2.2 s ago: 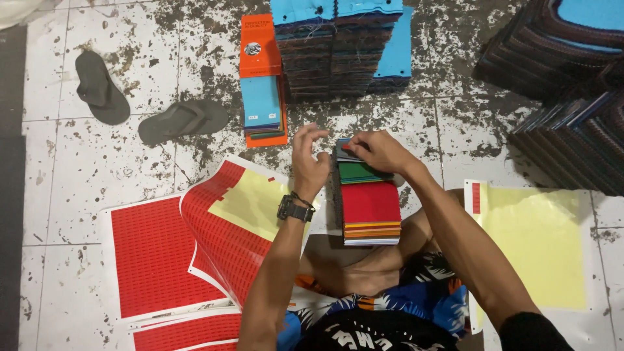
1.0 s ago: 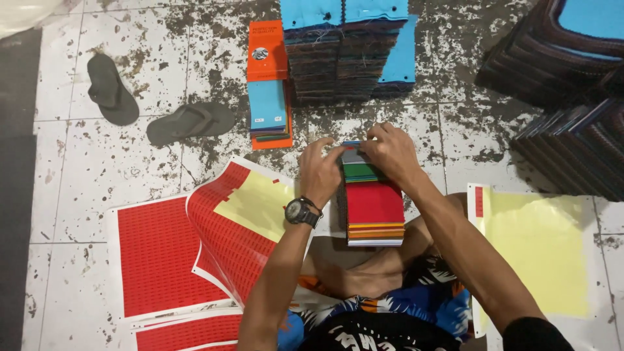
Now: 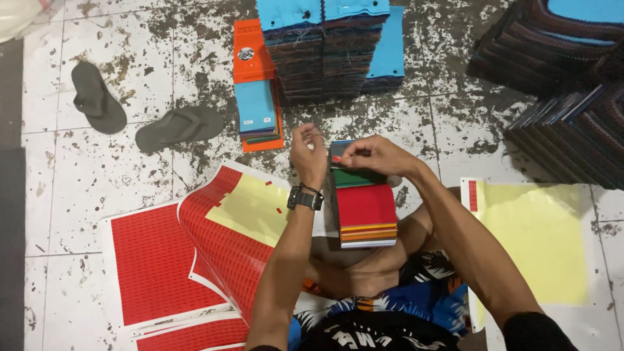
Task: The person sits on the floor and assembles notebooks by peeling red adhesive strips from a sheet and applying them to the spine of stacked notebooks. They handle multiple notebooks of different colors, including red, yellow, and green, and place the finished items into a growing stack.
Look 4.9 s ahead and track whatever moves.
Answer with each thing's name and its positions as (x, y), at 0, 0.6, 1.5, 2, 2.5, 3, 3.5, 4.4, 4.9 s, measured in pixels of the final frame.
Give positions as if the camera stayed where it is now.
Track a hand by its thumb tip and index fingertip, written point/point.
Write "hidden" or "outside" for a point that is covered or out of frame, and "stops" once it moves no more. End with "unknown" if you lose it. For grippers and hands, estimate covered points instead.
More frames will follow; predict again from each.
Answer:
left hand: (316, 133)/(312, 124) (321, 160)/(329, 153) (320, 163)/(331, 149) (322, 167)/(334, 147) (332, 178)/(345, 163) (337, 176)/(347, 175) (338, 180)/(349, 177) (330, 182)/(347, 165) (329, 174)/(332, 151)
right hand: (342, 164)/(339, 163) (351, 153)/(351, 153) (358, 150)/(365, 153) (359, 157)/(355, 150) (358, 159)/(351, 148) (356, 170)/(354, 154) (358, 170)/(354, 155) (359, 157)/(356, 152) (367, 163)/(355, 151)

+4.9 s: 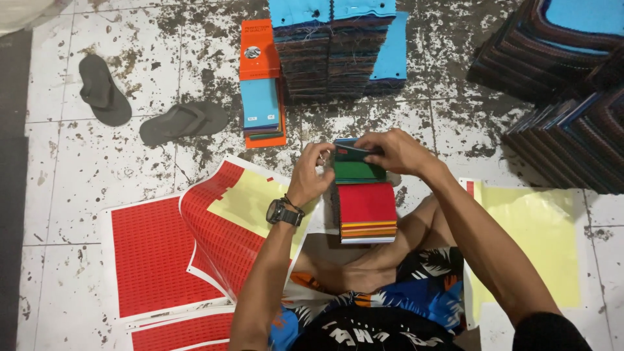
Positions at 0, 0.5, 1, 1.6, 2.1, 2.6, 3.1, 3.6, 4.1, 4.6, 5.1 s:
curled, partly peeled red sticker sheet: (239, 226) (239, 226) (239, 226) (239, 226) (239, 226) (236, 242) (231, 241) (240, 240) (231, 241) (240, 237) (236, 239)
left hand: (330, 172)/(334, 150) (340, 169)/(342, 167) (346, 179)/(350, 170) (340, 174)/(346, 164) (243, 248)/(250, 237) (268, 262)/(263, 243) (272, 254)/(260, 248) (278, 261)/(265, 242) (264, 253)/(245, 243) (274, 261)/(249, 237) (260, 261)/(228, 242)
right hand: (368, 161)/(357, 150) (370, 182)/(362, 180) (360, 202)/(365, 189) (361, 175)/(360, 167) (284, 247)/(275, 241) (277, 248)/(278, 237) (277, 257)/(268, 250) (274, 247)/(276, 237) (274, 264)/(261, 252) (270, 246)/(273, 241) (264, 251)/(271, 240)

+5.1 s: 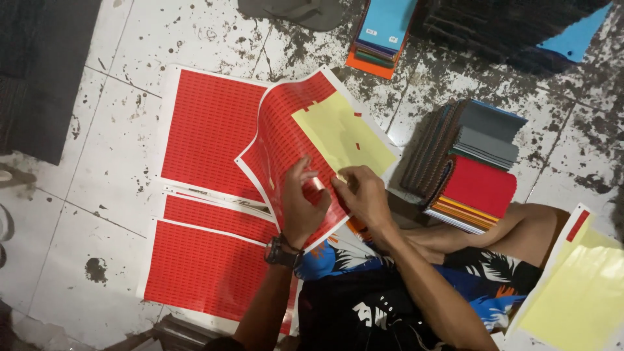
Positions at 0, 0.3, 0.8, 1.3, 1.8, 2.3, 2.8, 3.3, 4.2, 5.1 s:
small red sticker: hidden hidden hidden hidden hidden hidden hidden (291, 136) (455, 136) (441, 135)
small red sticker: hidden hidden hidden hidden hidden hidden hidden (314, 134) (435, 121) (439, 117)
small red sticker: hidden hidden hidden hidden hidden hidden hidden (326, 149) hidden (426, 110)
left hand: (327, 190)/(306, 157) (331, 190)/(311, 156) (321, 177)/(289, 154) (328, 191)/(313, 152) (334, 195)/(324, 158) (333, 173)/(298, 148) (327, 186)/(317, 151) (284, 156)/(286, 132) (435, 154)/(454, 169) (429, 128)/(438, 137)
right hand: (332, 182)/(341, 174) (339, 176)/(339, 179) (330, 176)/(337, 169) (331, 181)/(341, 167) (336, 182)/(341, 175) (341, 181)/(342, 163) (333, 177)/(340, 171) (312, 202)/(317, 192) (459, 174)/(458, 167) (501, 126)/(495, 132)

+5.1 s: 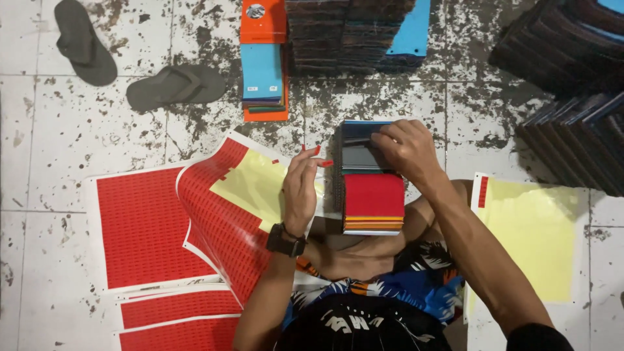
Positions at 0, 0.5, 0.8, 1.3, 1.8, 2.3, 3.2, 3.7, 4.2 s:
small red sticker: (326, 164) (329, 145) (336, 136) (349, 139) (351, 130) hidden hidden hidden hidden
small red sticker: (317, 150) (318, 136) (325, 125) (336, 118) hidden hidden (331, 120) (345, 137) (350, 130)
small red sticker: (303, 148) (306, 136) (311, 130) (320, 119) hidden hidden hidden (338, 119) hidden
left hand: (309, 163)/(327, 165) (320, 148)/(327, 149) (321, 134)/(335, 135) (330, 129)/(351, 137) (328, 143)/(334, 133) (329, 142)/(344, 136) (321, 141)/(325, 105) (330, 148)/(342, 116) (320, 144)/(336, 132)
right hand: (376, 135)/(376, 141) (375, 142)/(378, 146) (369, 167)/(371, 167) (359, 151)/(355, 149) (358, 138)/(355, 139) (354, 137)/(351, 136) (364, 159)/(367, 152) (352, 143)/(350, 140) (356, 135)/(354, 136)

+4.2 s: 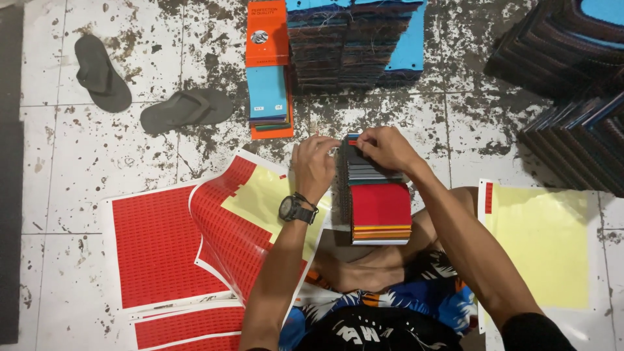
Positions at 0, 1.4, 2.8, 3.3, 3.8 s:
left hand: (324, 157)/(339, 144) (326, 152)/(332, 129) (332, 154)/(350, 145) (318, 154)/(331, 140) (337, 146)/(340, 122)
right hand: (359, 147)/(357, 147) (366, 170)/(366, 164) (363, 146)/(363, 138) (365, 144)/(369, 146) (364, 156)/(359, 150)

